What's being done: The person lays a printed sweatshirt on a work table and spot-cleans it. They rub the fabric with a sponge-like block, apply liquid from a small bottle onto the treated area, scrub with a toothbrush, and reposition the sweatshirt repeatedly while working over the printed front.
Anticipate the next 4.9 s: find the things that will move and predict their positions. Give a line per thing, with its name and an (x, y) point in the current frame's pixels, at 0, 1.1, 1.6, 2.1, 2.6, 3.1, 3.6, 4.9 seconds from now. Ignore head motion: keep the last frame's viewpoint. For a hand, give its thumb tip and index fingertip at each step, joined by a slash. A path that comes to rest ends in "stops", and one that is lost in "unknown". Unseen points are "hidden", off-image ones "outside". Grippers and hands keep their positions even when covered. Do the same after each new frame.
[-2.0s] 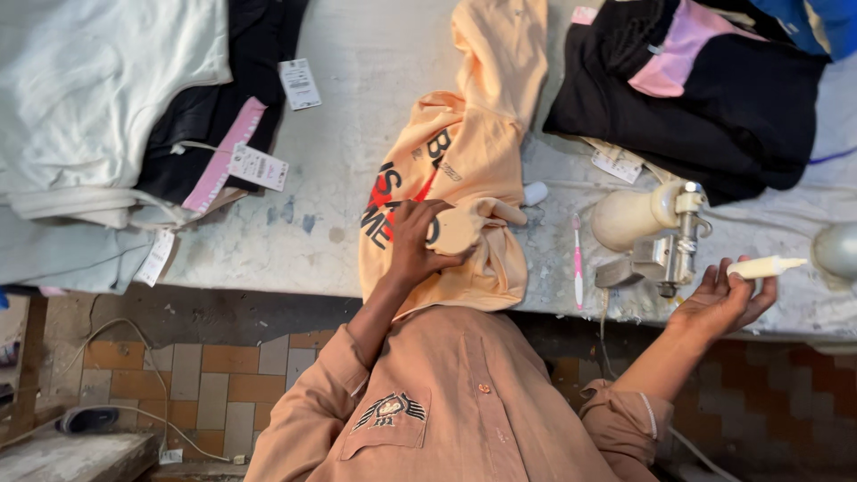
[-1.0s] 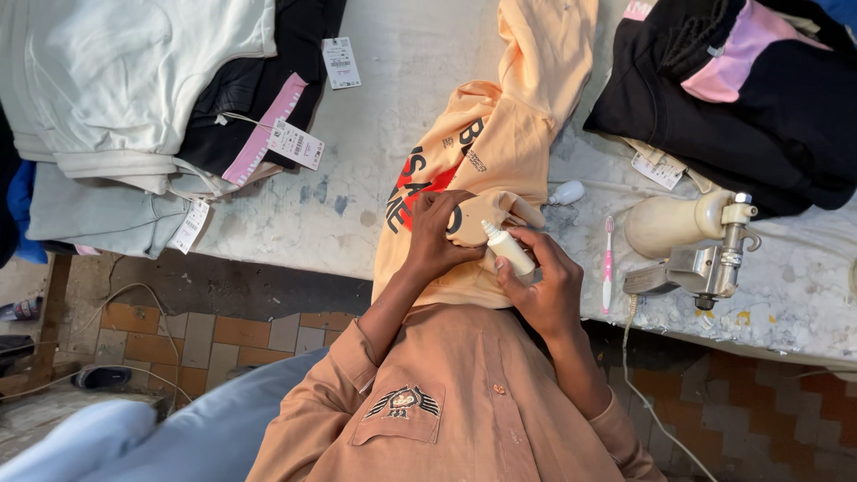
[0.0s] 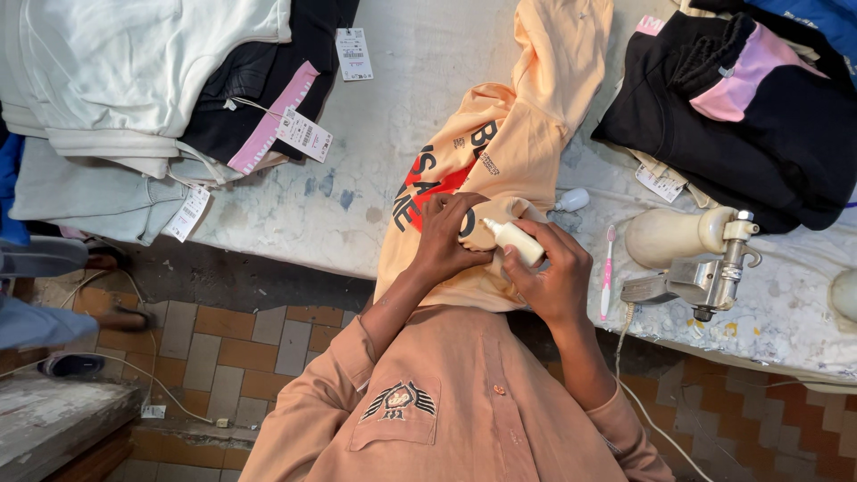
peach printed sweatshirt: (489, 174) (493, 176) (493, 147) (490, 149) (497, 154) stops
small squeeze bottle with nozzle: (516, 241) (583, 241) stops
spot-cleaning spray gun: (694, 254) (694, 254) (691, 255) (721, 298) (570, 369) (555, 380) (558, 384) (558, 400)
left hand: (487, 256)/(484, 201) (483, 254)/(485, 202) (474, 208)/(473, 157) (472, 214)/(474, 163) (472, 223)/(487, 175) (476, 222)/(492, 175) (475, 222)/(492, 176) (474, 218)/(489, 169)
right hand: (508, 246)/(517, 225) (570, 251)/(597, 248) (634, 264)/(657, 262) (662, 308)/(675, 305) (520, 388)/(543, 367) (513, 390)/(537, 381) (513, 400)/(543, 384) (512, 410)/(534, 396)

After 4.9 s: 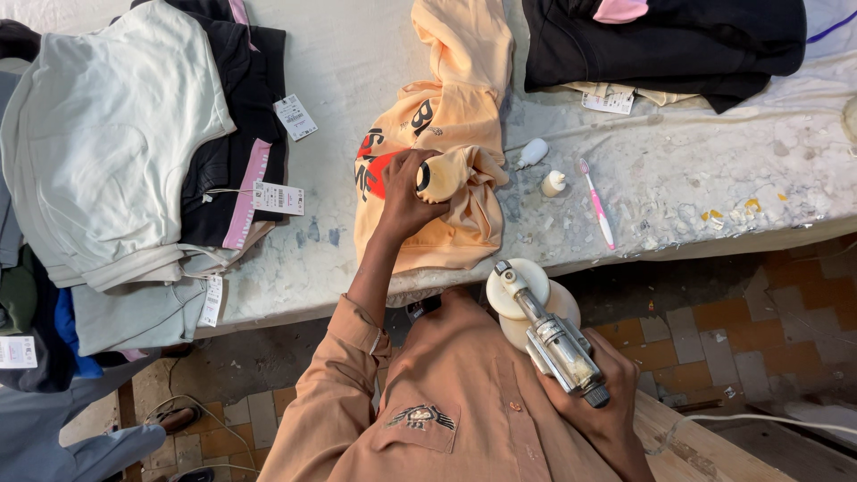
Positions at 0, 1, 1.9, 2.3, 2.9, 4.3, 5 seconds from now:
spot-cleaning spray gun: (546, 325) (548, 338) (545, 343) (544, 346) (540, 345) (670, 256) (675, 150)
right hand: (540, 363)/(556, 341) (539, 380)/(571, 345) (538, 382)/(560, 354) (538, 386)/(565, 351) (533, 383)/(571, 352) (628, 267)/(661, 260) (646, 161)/(687, 158)

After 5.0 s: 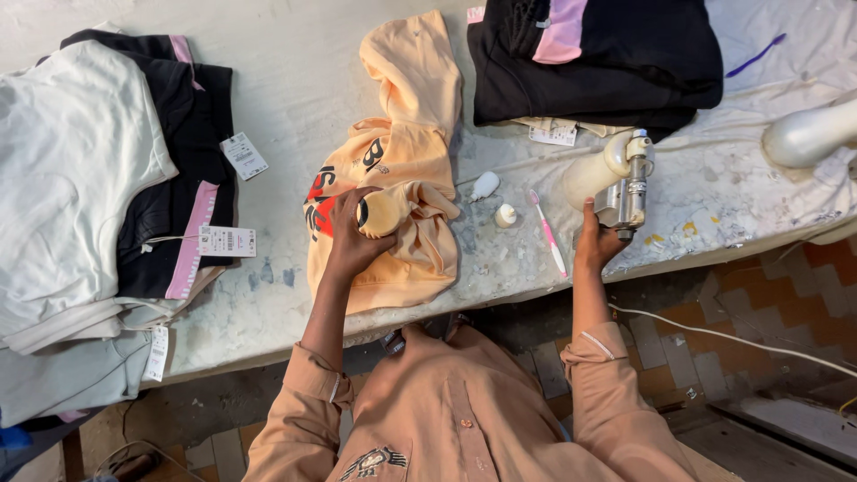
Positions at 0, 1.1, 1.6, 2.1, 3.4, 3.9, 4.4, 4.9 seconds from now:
peach printed sweatshirt: (396, 177) (392, 177) (381, 178) (380, 179) (375, 178) (375, 177) (384, 171) (394, 176)
small squeeze bottle with nozzle: (506, 216) (506, 216) (429, 213) (403, 215) (399, 209) (506, 184) (544, 179) (532, 159)
right hand: (591, 192)/(628, 187) (489, 216)/(515, 202) (428, 221)/(446, 198) (413, 224)/(405, 198) (411, 217)/(398, 192) (498, 190)/(522, 176) (536, 175)/(559, 163) (521, 156)/(554, 132)

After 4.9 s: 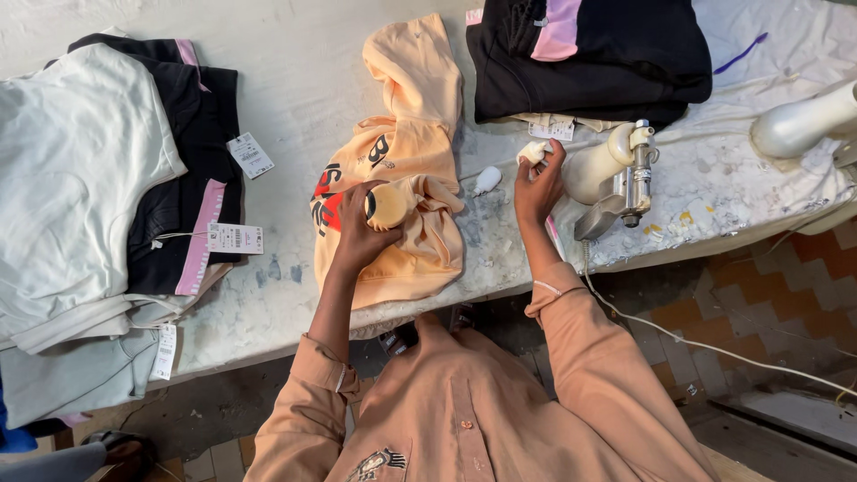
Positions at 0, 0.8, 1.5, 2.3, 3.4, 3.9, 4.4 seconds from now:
small squeeze bottle with nozzle: (533, 154) (518, 167) stops
spot-cleaning spray gun: (616, 174) (622, 178) (606, 247) (507, 340) stops
left hand: (400, 231)/(385, 187) (404, 227)/(387, 182) (405, 217)/(386, 176) (408, 227)/(401, 181) stops
right hand: (522, 152)/(553, 128) (600, 203)/(645, 207) (582, 264)/(591, 263) (504, 366)/(520, 344) stops

